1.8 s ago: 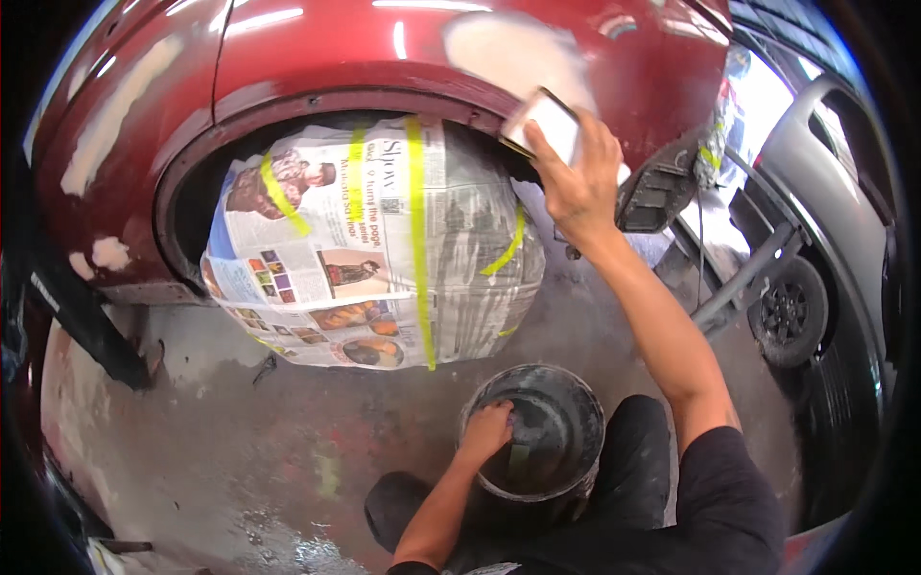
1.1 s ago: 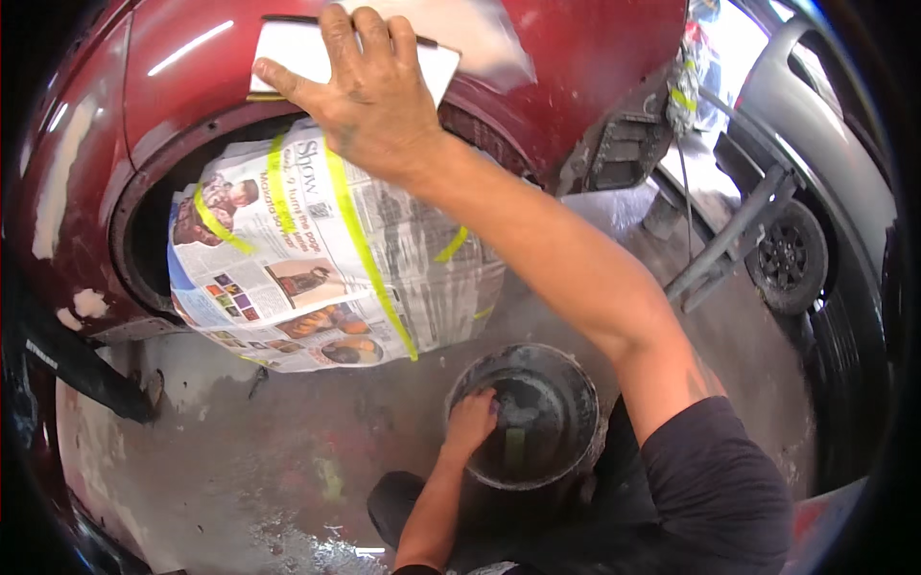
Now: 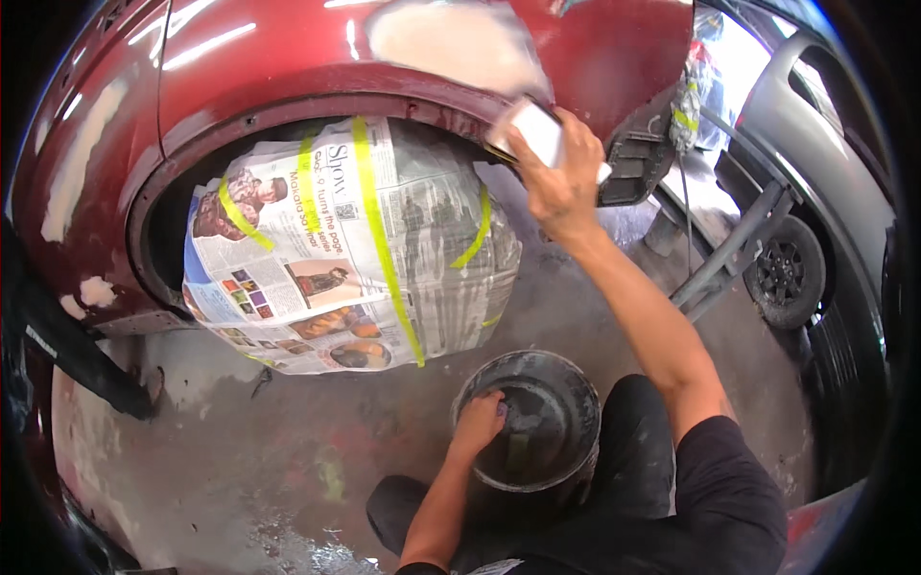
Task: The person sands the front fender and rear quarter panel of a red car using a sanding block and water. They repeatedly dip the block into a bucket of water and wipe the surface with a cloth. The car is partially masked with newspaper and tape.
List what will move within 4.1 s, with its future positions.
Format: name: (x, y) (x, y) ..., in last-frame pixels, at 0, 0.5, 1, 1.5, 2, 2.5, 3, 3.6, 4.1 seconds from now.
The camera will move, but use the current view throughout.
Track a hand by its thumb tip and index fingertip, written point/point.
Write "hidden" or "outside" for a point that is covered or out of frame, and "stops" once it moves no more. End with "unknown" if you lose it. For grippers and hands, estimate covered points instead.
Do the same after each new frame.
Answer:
white sanding block: (550, 147) (527, 133) (431, 82) (426, 84) (509, 67) (544, 120) (520, 58) (485, 56) (475, 59)
right hand: (508, 153)/(487, 128) (495, 143)/(471, 110) (412, 105)/(363, 78) (406, 116)/(366, 88) (487, 112)/(484, 63) (501, 125)/(508, 74) (485, 83)/(486, 31) (457, 88)/(443, 38) (431, 84)/(409, 38)

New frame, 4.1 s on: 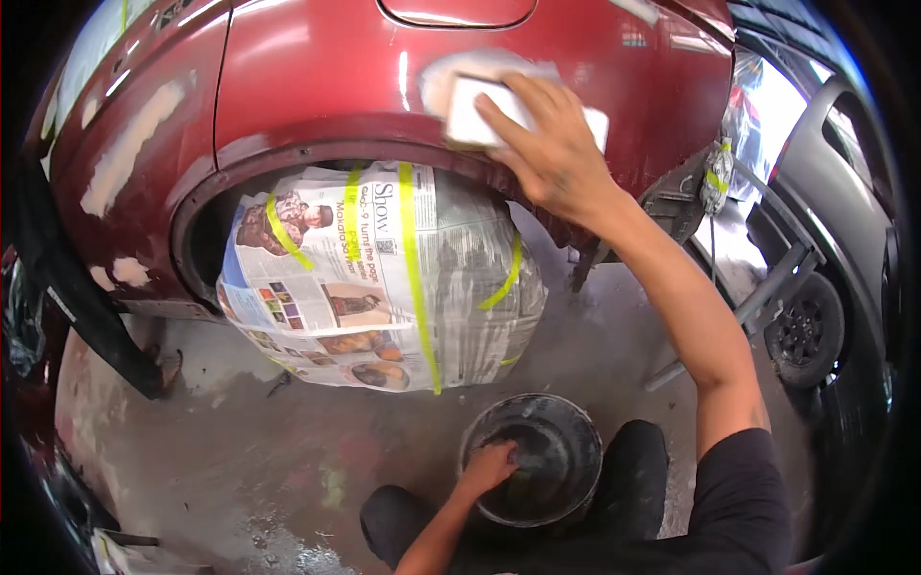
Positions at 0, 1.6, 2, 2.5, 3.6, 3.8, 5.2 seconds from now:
white sanding block: (525, 119) (463, 56) (552, 139) (572, 88) (560, 95) (566, 176) (568, 142)
right hand: (483, 138)/(466, 93) (454, 101)/(432, 53) (520, 153)/(517, 101) (535, 114)/(542, 64) (527, 129)/(536, 78) (533, 182)/(541, 132) (532, 172)/(541, 119)

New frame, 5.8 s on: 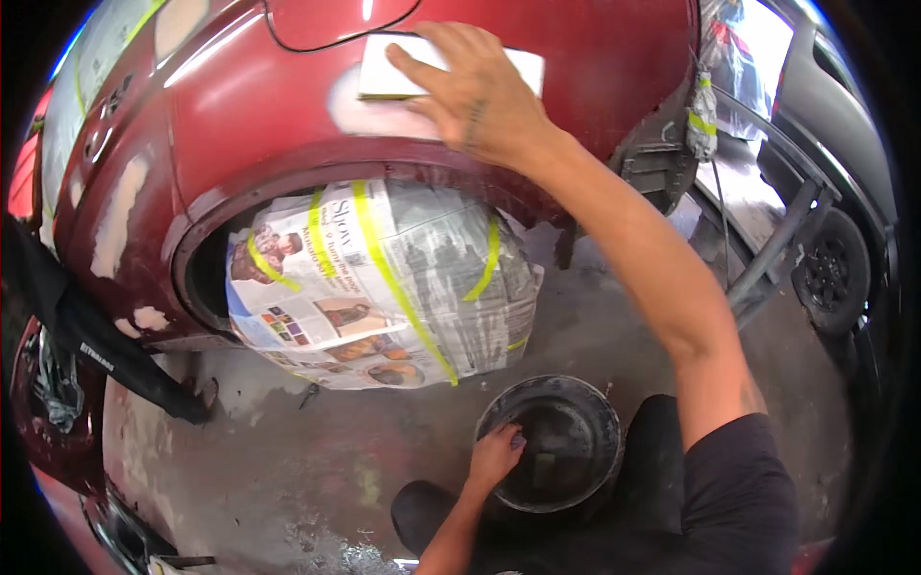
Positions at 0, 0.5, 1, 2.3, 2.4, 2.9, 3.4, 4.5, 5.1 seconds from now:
white sanding block: (450, 70) (502, 139) (471, 100) (399, 116) (353, 91) (327, 93) (425, 99) (487, 113) (486, 117)
right hand: (435, 119)/(412, 68) (468, 159)/(455, 108) (435, 129)/(410, 85) (377, 139)/(335, 112) (344, 130)/(308, 98) (327, 134)/(286, 105) (371, 128)/(337, 89) (454, 137)/(438, 83) (457, 150)/(449, 100)

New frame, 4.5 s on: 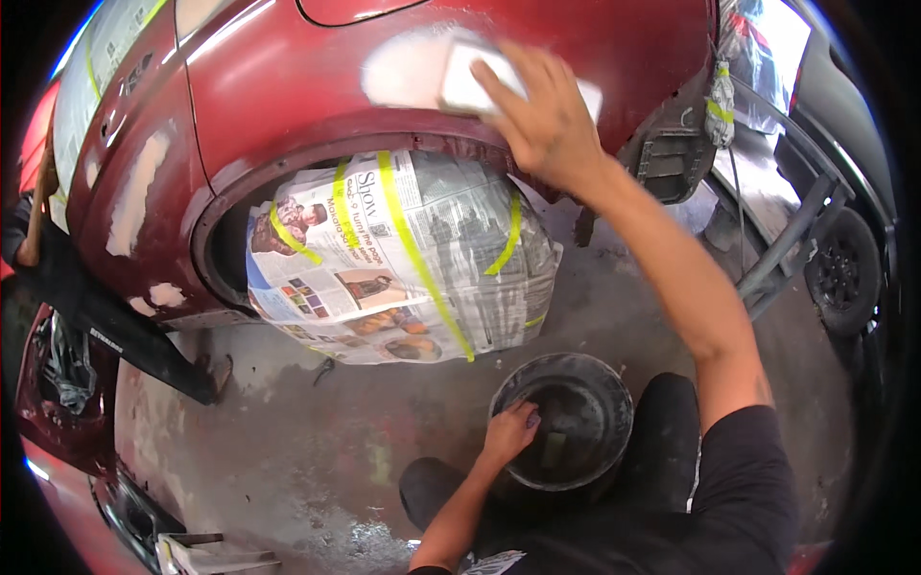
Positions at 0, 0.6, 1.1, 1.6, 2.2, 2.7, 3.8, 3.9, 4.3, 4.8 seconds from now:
white sanding block: (521, 89) (520, 93) (543, 176) (578, 400) (560, 401) (563, 394) (561, 401) stops
left hand: (536, 421)/(535, 408) (535, 421)/(533, 409) (533, 419)/(531, 408) (536, 431)/(536, 413) (409, 118)/(325, 84) (528, 217)/(506, 153) (425, 171)/(386, 104) (436, 177)/(400, 108) (430, 180)/(392, 109) (432, 176)/(414, 105)
right hand: (488, 111)/(474, 58) (490, 124)/(485, 75) (526, 205)/(528, 155) (559, 399)/(555, 384) (554, 413)/(550, 392) (559, 407)/(559, 386) (556, 414)/(556, 394) stops

